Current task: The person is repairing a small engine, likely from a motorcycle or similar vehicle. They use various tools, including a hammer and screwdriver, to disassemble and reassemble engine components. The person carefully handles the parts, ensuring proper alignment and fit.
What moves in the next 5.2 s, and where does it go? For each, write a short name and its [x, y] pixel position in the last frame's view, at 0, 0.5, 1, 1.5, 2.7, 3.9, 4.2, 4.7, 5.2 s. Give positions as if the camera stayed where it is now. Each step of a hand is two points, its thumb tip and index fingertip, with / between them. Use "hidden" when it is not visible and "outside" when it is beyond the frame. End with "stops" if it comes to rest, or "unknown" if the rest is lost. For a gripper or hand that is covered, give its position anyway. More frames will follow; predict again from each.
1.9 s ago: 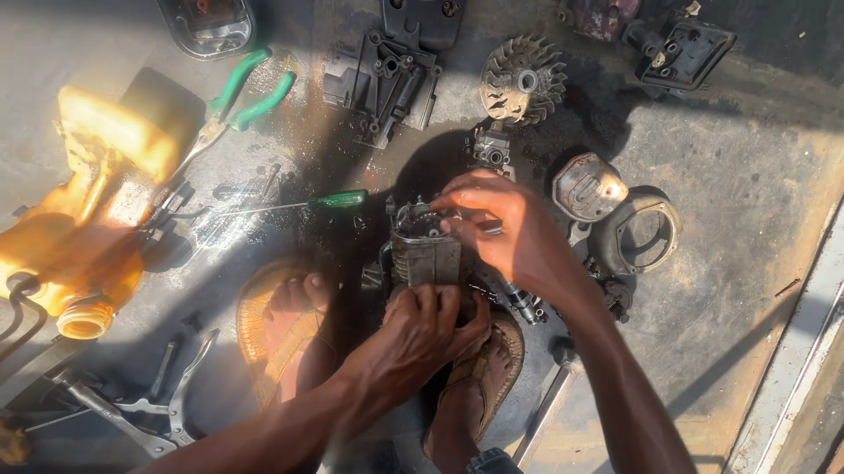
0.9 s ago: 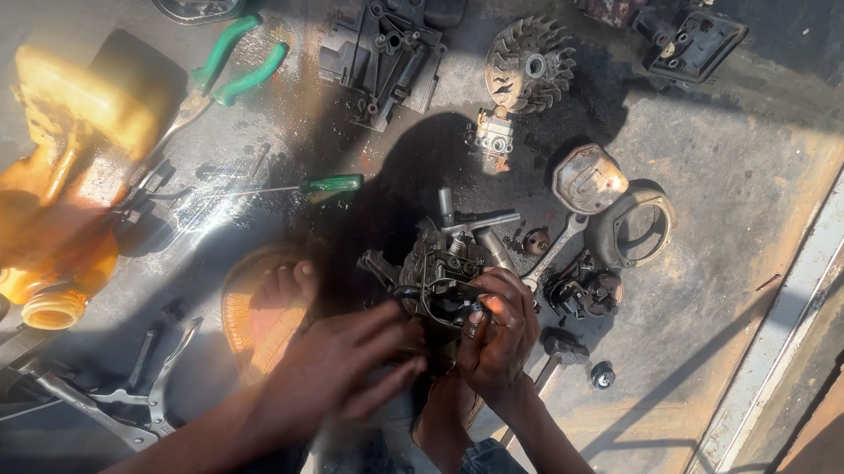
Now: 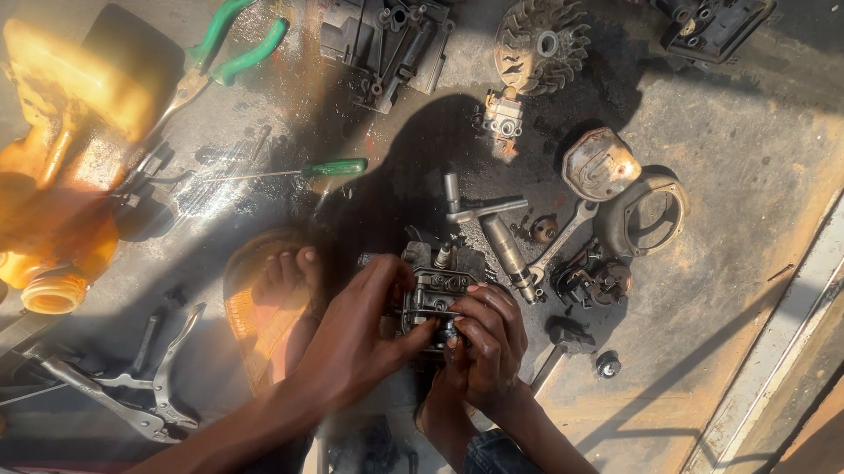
small engine block with cylinder head: [435, 290] [437, 316] [443, 318] [442, 300] [428, 263] [420, 261] [419, 260] [429, 268] [429, 263]
small black cam gear: [608, 365] [608, 365] [608, 365] [608, 365] [608, 365] [608, 365] [608, 365] [610, 365] [588, 368]
left hand: [430, 328]/[408, 288] [405, 387]/[475, 299] [417, 383]/[465, 301] [409, 355]/[459, 290] [435, 370]/[475, 330] [395, 357]/[427, 336] [402, 361]/[432, 331] [377, 376]/[426, 343] [391, 373]/[434, 347]
right hand: [454, 329]/[462, 321] [456, 361]/[462, 363] [464, 365]/[472, 365] [468, 350]/[473, 353] [463, 355]/[476, 338] [475, 334]/[488, 323] [500, 331]/[516, 325] [605, 366]/[625, 344] [589, 361]/[601, 354]

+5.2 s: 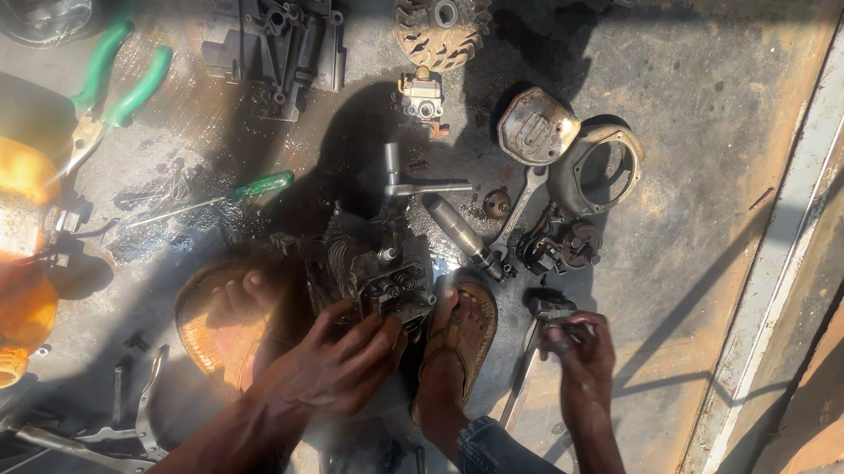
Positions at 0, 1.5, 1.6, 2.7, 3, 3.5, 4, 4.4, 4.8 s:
small black cam gear: [567, 334] [418, 335] [416, 335] [461, 326] [451, 327] [448, 329] [423, 337] [425, 338] [430, 340]
left hand: [353, 380]/[389, 348] [355, 396]/[376, 380] [362, 393]/[376, 379] [371, 391]/[382, 371] [377, 388]/[386, 368] [373, 387]/[383, 371] [393, 378]/[398, 380] [391, 389]/[401, 378] [394, 379]/[407, 364]
right hand: [552, 330]/[563, 321] [428, 348]/[426, 339] [428, 349]/[423, 337] [459, 339]/[466, 299] [454, 342]/[461, 302] [448, 341]/[454, 320] [431, 343]/[435, 333] [433, 338]/[438, 320] [443, 337]/[445, 321]

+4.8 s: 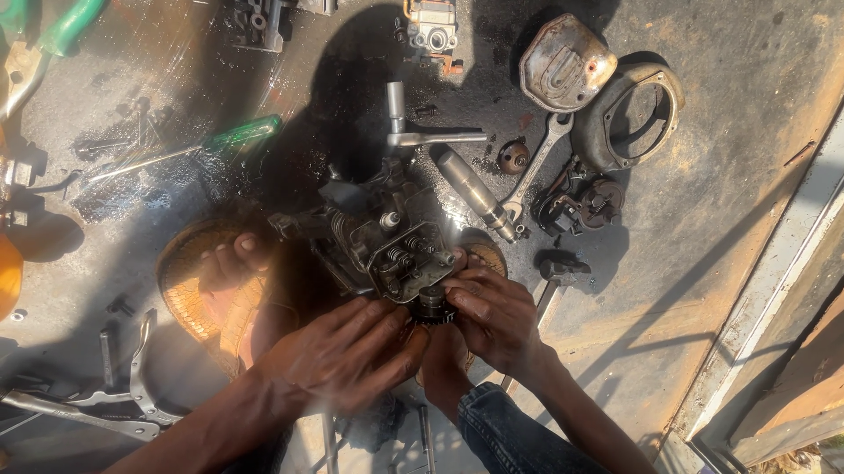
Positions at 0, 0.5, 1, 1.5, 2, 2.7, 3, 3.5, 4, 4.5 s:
small engine block with cylinder head: [382, 237] [390, 233] [395, 228] [408, 226] [406, 229] [414, 228] [418, 228] [411, 237] [411, 235] [411, 230]
small black cam gear: [433, 308] [454, 297] [457, 317] [450, 303] [467, 300] [470, 296] [469, 298] [462, 313] [465, 310] [459, 306]
left hand: [393, 353]/[408, 339] [381, 346]/[430, 300] [420, 339]/[459, 292] [437, 326]/[457, 283] [448, 334]/[455, 305] [442, 334]/[450, 318] [458, 327]/[461, 304] [435, 365]/[444, 334] [440, 344]/[451, 321] [431, 335]/[453, 278]
right hand: [447, 308]/[451, 293] [468, 301]/[473, 286] [462, 320]/[469, 296] [452, 324]/[453, 313] [459, 327]/[465, 315] [461, 306]/[479, 288] [461, 306]/[472, 287] [465, 300]/[473, 278] [481, 333]/[468, 288] [476, 321]/[474, 304]

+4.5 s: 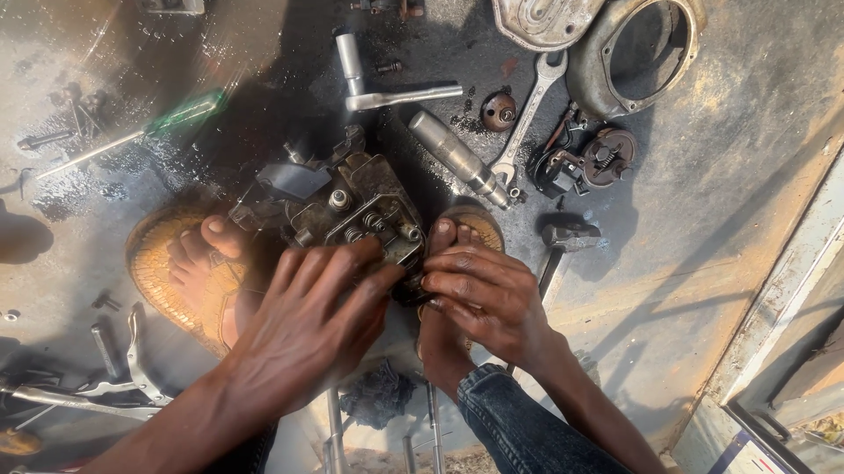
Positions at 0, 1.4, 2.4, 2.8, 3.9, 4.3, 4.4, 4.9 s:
small engine block with cylinder head: [348, 211] [348, 206] [349, 206] [348, 203] [309, 183] [293, 169] stops
small black cam gear: [410, 287] [409, 298] hidden hidden [367, 263] [344, 251] [340, 252] hidden
left hand: [381, 318]/[395, 260] [392, 333]/[391, 277] [381, 326]/[390, 279] [370, 316]/[393, 275] [361, 302]/[339, 236] [347, 294]/[327, 217] [333, 292]/[321, 213] [303, 293]/[351, 246]
right hand: [434, 300]/[427, 283] [427, 308]/[422, 290] [426, 296]/[416, 272] [428, 286]/[416, 273] [416, 256]/[377, 237] [384, 252]/[357, 227] [375, 259]/[356, 225] [382, 269]/[370, 221]

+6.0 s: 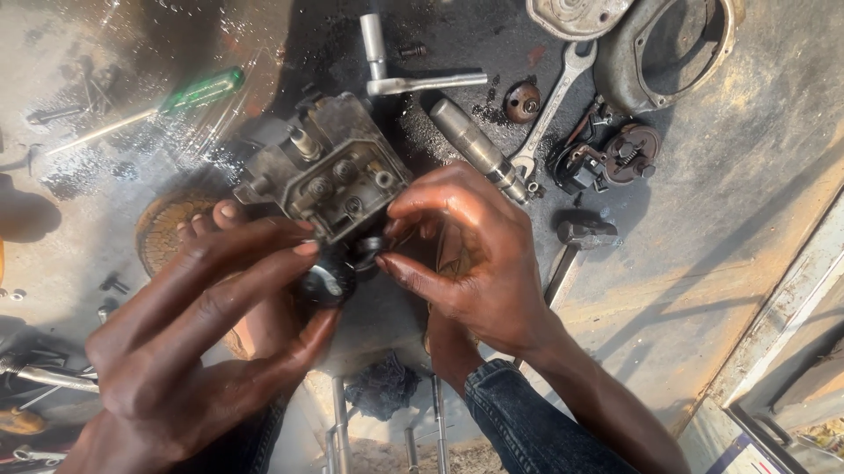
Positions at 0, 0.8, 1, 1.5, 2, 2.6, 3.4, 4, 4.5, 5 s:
small engine block with cylinder head: [327, 169] [371, 196] [374, 185] [382, 184] [367, 178] [372, 193] [375, 184] stops
small black cam gear: [324, 282] [354, 278] [413, 278] [382, 252] [421, 257] hidden hidden hidden hidden hidden
left hand: [329, 315]/[303, 251] [366, 321]/[386, 246] [394, 325]/[434, 253] [383, 299]/[392, 224] [403, 304]/[432, 232] [351, 275]/[460, 228] [393, 287]/[471, 231] [388, 274]/[458, 236] [379, 252]/[480, 218] [376, 259]/[470, 219]
right hand: [388, 263]/[395, 219] [439, 285]/[434, 272] [441, 275]/[455, 265] [460, 241]/[457, 223] [465, 247]/[462, 235] [473, 248]/[481, 239] [470, 249]/[467, 222] [474, 263]/[467, 232] [465, 276]/[462, 238] [462, 280]/[458, 247]

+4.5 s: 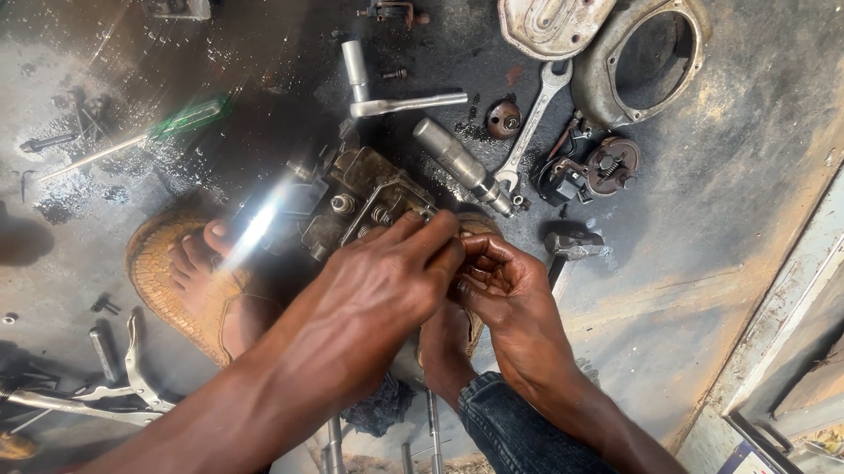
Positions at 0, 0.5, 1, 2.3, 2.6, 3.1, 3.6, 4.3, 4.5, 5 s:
small engine block with cylinder head: [356, 201] [357, 199] [349, 192] [304, 144] [313, 145] [330, 140] [348, 135] [340, 229] [338, 256] [328, 224]
left hand: [362, 265]/[461, 230] [361, 272]/[452, 231] [370, 260]/[459, 230] [444, 190]/[453, 194] [430, 211]/[450, 217] [367, 203]/[406, 188] [365, 189]/[428, 187] [366, 211]/[370, 222] [344, 171]/[385, 186] [278, 141]/[352, 149]
right hand: [450, 287]/[447, 249] [447, 291]/[444, 259] [434, 291]/[440, 252] [436, 240]/[446, 202] [448, 249]/[447, 211] [430, 239]/[435, 199] [409, 250]/[414, 213] [385, 231]/[410, 181] [375, 224]/[405, 188] [368, 224]/[377, 168]

